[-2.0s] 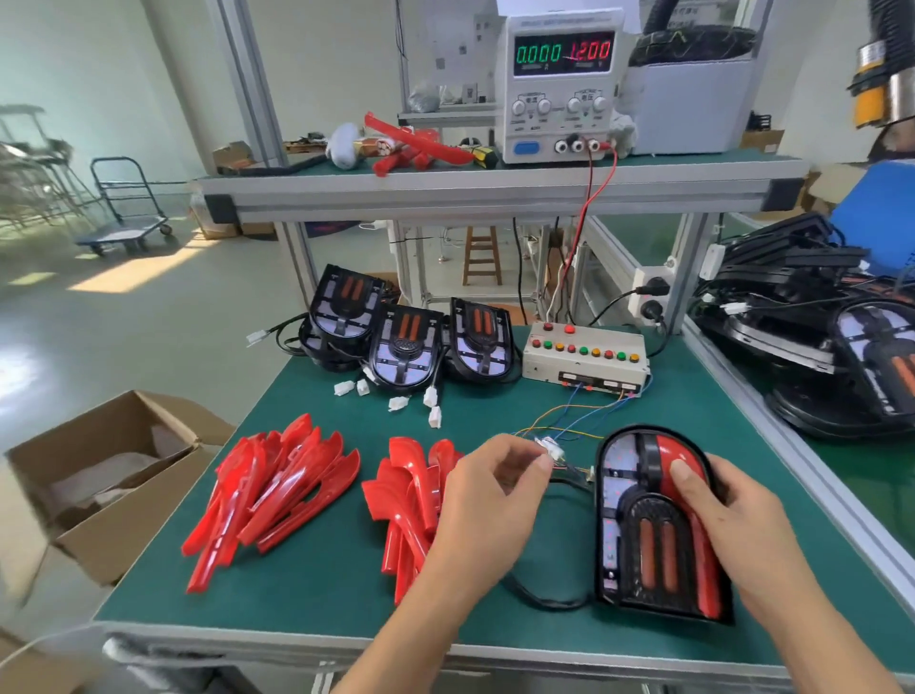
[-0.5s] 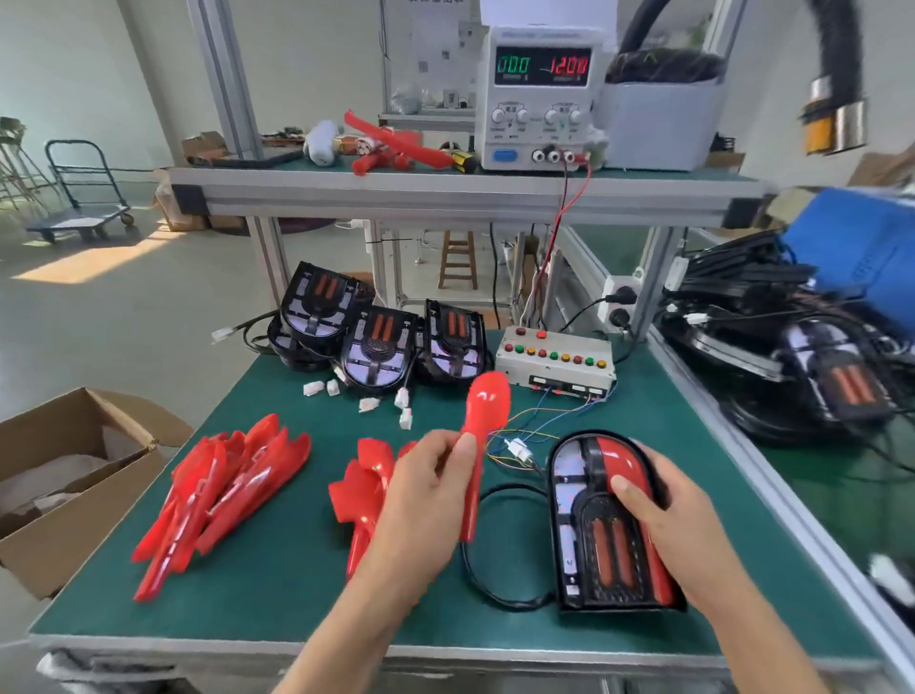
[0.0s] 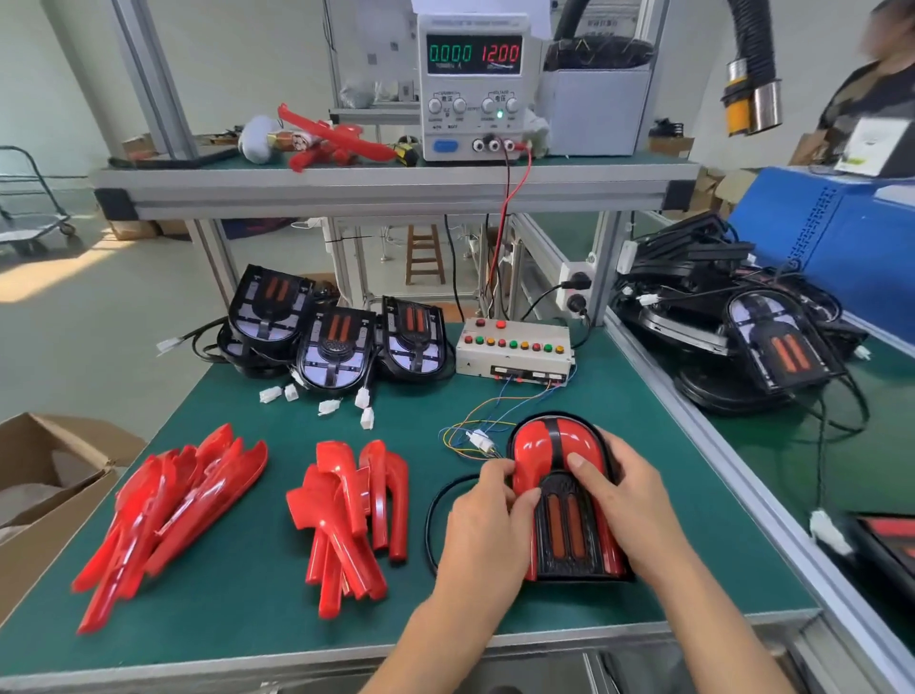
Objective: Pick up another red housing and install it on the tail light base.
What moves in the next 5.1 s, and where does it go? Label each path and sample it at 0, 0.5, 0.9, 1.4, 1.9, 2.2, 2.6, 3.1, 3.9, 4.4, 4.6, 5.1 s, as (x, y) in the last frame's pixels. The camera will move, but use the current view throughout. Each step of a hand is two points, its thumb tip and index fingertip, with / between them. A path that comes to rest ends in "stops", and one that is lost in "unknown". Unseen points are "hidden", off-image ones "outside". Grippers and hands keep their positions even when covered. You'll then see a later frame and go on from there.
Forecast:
left hand: (530, 485)/(519, 464) (527, 468)/(513, 459) (530, 466)/(511, 473) (528, 470)/(505, 493) (532, 483)/(527, 486) (536, 481)/(536, 483) (536, 488)/(535, 472) (536, 540)/(531, 511) (536, 543)/(529, 511) (537, 538)/(530, 509) stops
right hand: (570, 458)/(573, 430) (565, 456)/(571, 427) (566, 455)/(569, 429) (566, 455)/(568, 430) (566, 457)/(569, 428) (558, 447)/(568, 412) (544, 417)/(553, 414) (541, 417)/(548, 416) (524, 424)/(545, 421) (520, 459)/(551, 393) (520, 462)/(545, 406) (519, 456)/(552, 408)

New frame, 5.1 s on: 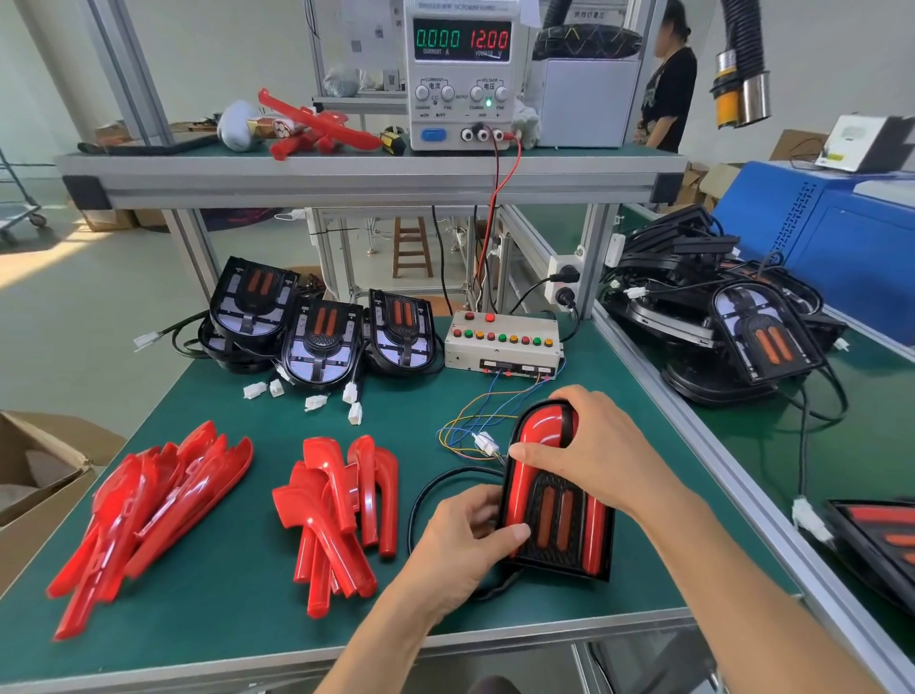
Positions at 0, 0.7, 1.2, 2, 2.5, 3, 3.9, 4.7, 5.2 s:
black tail light base with cable: (559, 491) (573, 492) (569, 493) (575, 499) (578, 497) (575, 499) (569, 496) (577, 501) (581, 499)
left hand: (525, 529)/(522, 502) (527, 535)/(522, 506) (528, 549)/(522, 511) (544, 434)/(543, 452) (547, 442)/(539, 447) (541, 428)/(542, 449) (536, 466)/(541, 457) (530, 496)/(538, 499) (540, 529)/(541, 507)
right hand: (510, 450)/(542, 402) (545, 413)/(544, 411) (539, 427)/(539, 417) (542, 428)/(537, 421) (539, 433)/(540, 425) (534, 425)/(535, 426) (537, 448)/(542, 423) (550, 447)/(555, 409) (563, 433)/(575, 417)

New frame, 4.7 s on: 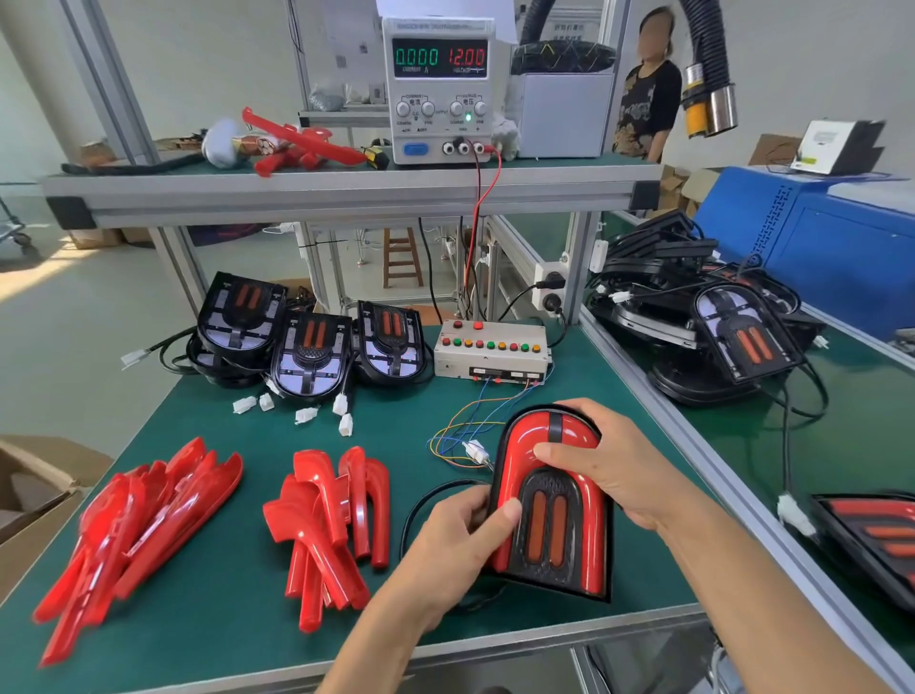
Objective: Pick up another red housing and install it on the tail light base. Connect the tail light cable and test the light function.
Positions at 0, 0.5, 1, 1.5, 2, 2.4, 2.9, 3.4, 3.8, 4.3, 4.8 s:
black tail light base with cable: (552, 502) (558, 501) (604, 496) (612, 491) (610, 493) (630, 470) stops
curved red housing piece: (515, 479) (518, 481) (573, 480) (574, 485) (575, 486) hidden hidden hidden hidden hidden hidden
white test connector with colored wires: (476, 452) (476, 452) (476, 452) (476, 452) (476, 452) (503, 461) (531, 470) (505, 413) (499, 424) (503, 432) (503, 438)
left hand: (519, 501)/(528, 504) (530, 533)/(531, 512) (493, 480)/(485, 471) (479, 459)/(469, 438) (482, 468)/(481, 454) (495, 460)/(489, 454) (525, 471)/(528, 452) (494, 408)/(509, 404) (491, 417)/(507, 411) (492, 433)/(505, 413) (494, 441)/(498, 429)
right hand: (537, 452)/(541, 414) (550, 437)/(562, 421) (624, 484)/(623, 475) (619, 473)/(614, 479) (616, 464)/(631, 429) (484, 465)/(491, 454) (536, 433)/(524, 431) (524, 424)/(524, 439) (515, 434)/(512, 444) (518, 437)/(518, 453) (510, 442)/(518, 457)

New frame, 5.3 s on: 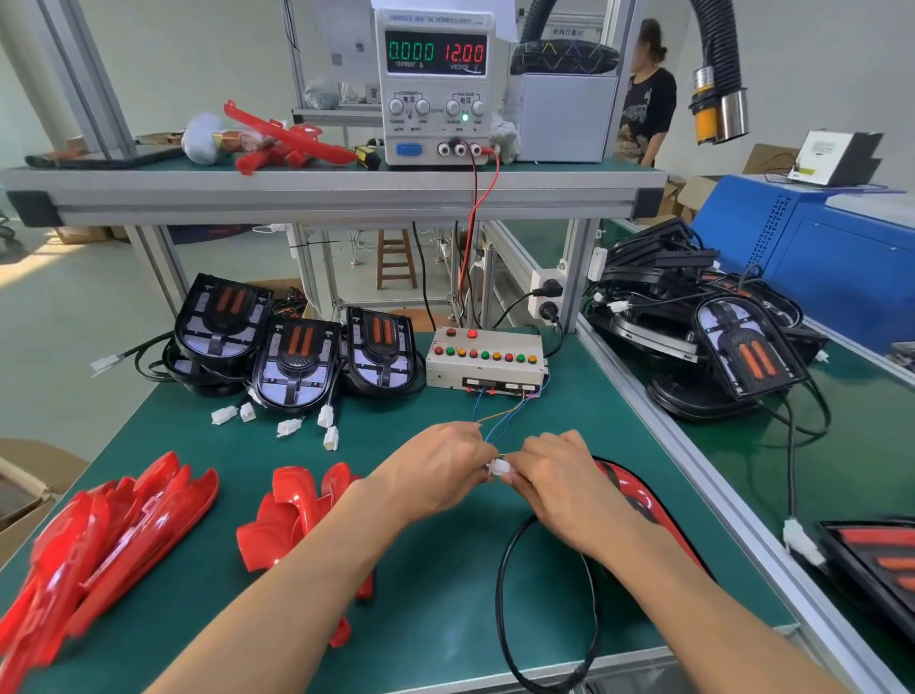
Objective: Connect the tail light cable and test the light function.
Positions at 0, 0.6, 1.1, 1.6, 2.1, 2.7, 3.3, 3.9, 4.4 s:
black tail light base with cable: (648, 515) (648, 515) (633, 522) (592, 454) (566, 436) stops
curved red housing piece: hidden hidden (589, 502) (545, 451) (524, 450) (532, 443) stops
white test connector with colored wires: (496, 467) (492, 473) (489, 490) (492, 481) (493, 469) stops
left hand: (491, 465)/(479, 466) (487, 469)/(479, 469) (477, 481)/(467, 479) (471, 480)/(478, 470) (451, 390)/(451, 361) (453, 389)/(452, 353) (448, 390)/(459, 348) (450, 389)/(462, 352) (455, 385)/(467, 351)
right hand: (499, 462)/(507, 474) (491, 469)/(495, 469) (656, 512)/(665, 563) (629, 472)/(600, 503) (607, 469)/(573, 485) (613, 467)/(581, 480) (614, 466)/(579, 472) (613, 463)/(576, 475) (613, 464)/(576, 479)

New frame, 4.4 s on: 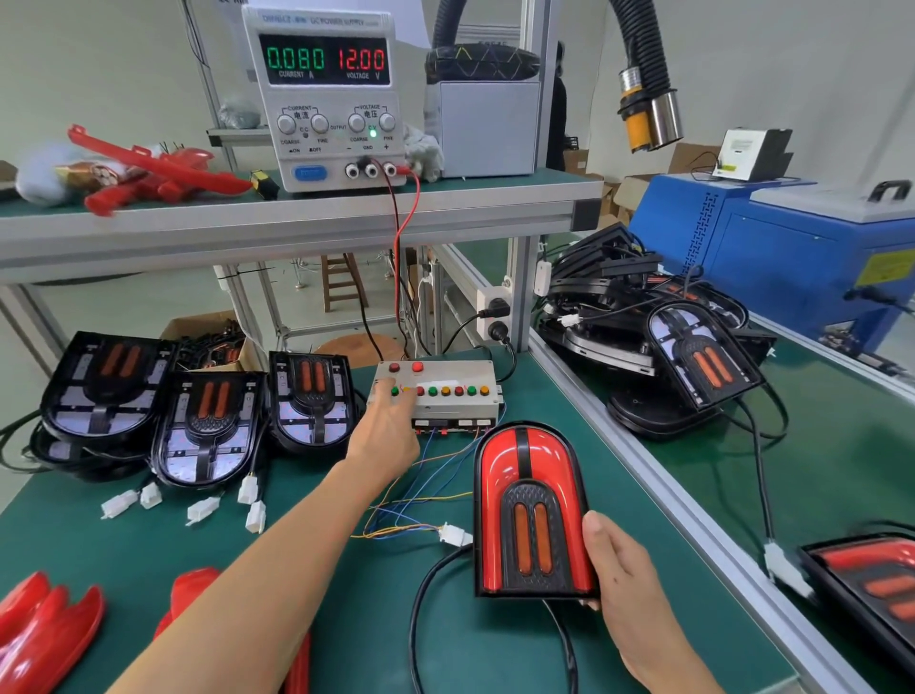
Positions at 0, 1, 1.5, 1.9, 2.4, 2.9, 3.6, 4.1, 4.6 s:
black tail light base with cable: (530, 512) (533, 512) (536, 510) (542, 517) (562, 550) (577, 548) (577, 548) (554, 563) (568, 556)
curved red housing piece: (492, 495) (493, 495) (497, 493) (503, 495) (523, 534) hidden hidden (523, 551) (526, 534)
white test connector with colored wires: (449, 534) (449, 534) (449, 534) (450, 535) (431, 558) (432, 546) (423, 550) (423, 558) hidden
left hand: (401, 431)/(411, 390) (455, 427)/(470, 379) (458, 432)/(468, 411) (430, 539)/(450, 513) (419, 552)/(431, 539) (417, 537)/(430, 531) (402, 541)/(409, 532) (419, 547)/(418, 533) (470, 583)/(461, 567)
right hand: (581, 517)/(542, 538) (581, 513)/(543, 533) (588, 512)/(546, 531) (593, 511)/(566, 560) (609, 533)/(601, 604) (433, 566)/(460, 537) (435, 554)/(449, 546) (506, 523)/(510, 491) (601, 560)/(590, 593)

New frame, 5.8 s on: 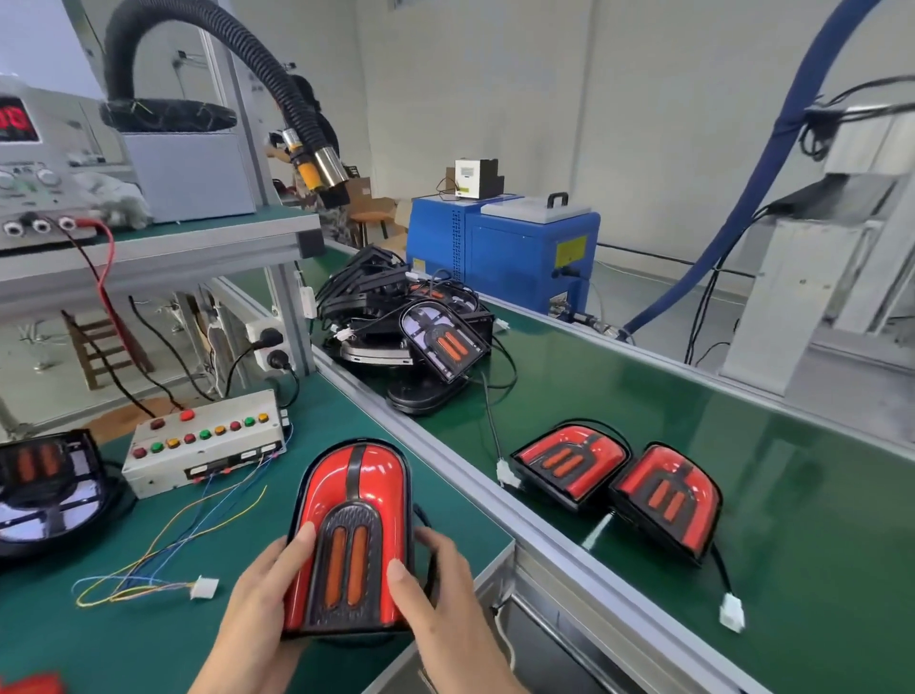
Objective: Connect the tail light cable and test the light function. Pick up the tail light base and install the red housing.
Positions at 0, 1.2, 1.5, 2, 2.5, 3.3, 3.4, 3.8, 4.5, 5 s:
black tail light base with cable: (350, 541) (811, 575) (796, 582) (795, 591) (746, 594) hidden hidden hidden hidden hidden
curved red housing piece: (312, 524) (756, 539) (745, 549) (755, 554) hidden hidden hidden hidden hidden hidden
black tail light base with cable: (43, 486) (43, 486) (43, 486) (43, 486) (43, 486) (45, 482) (49, 482) (53, 486) (145, 565) (267, 578)
left hand: (321, 527)/(339, 532) (735, 495)/(760, 540) (714, 505)/(734, 548) (634, 548)/(667, 579) (353, 520)/(388, 535) (4, 528)/outside (11, 527)/outside outside (21, 469)/(60, 481) (21, 543)/(0, 583)
right hand: (379, 562)/(402, 529) (864, 609)/(819, 603) (848, 617)/(811, 622) (876, 630)/(863, 643) (471, 582)/(452, 560) (249, 573)/(235, 592) (249, 573)/(233, 592) (246, 574)/(235, 592) (225, 515)/(210, 473) (301, 554)/(279, 591)

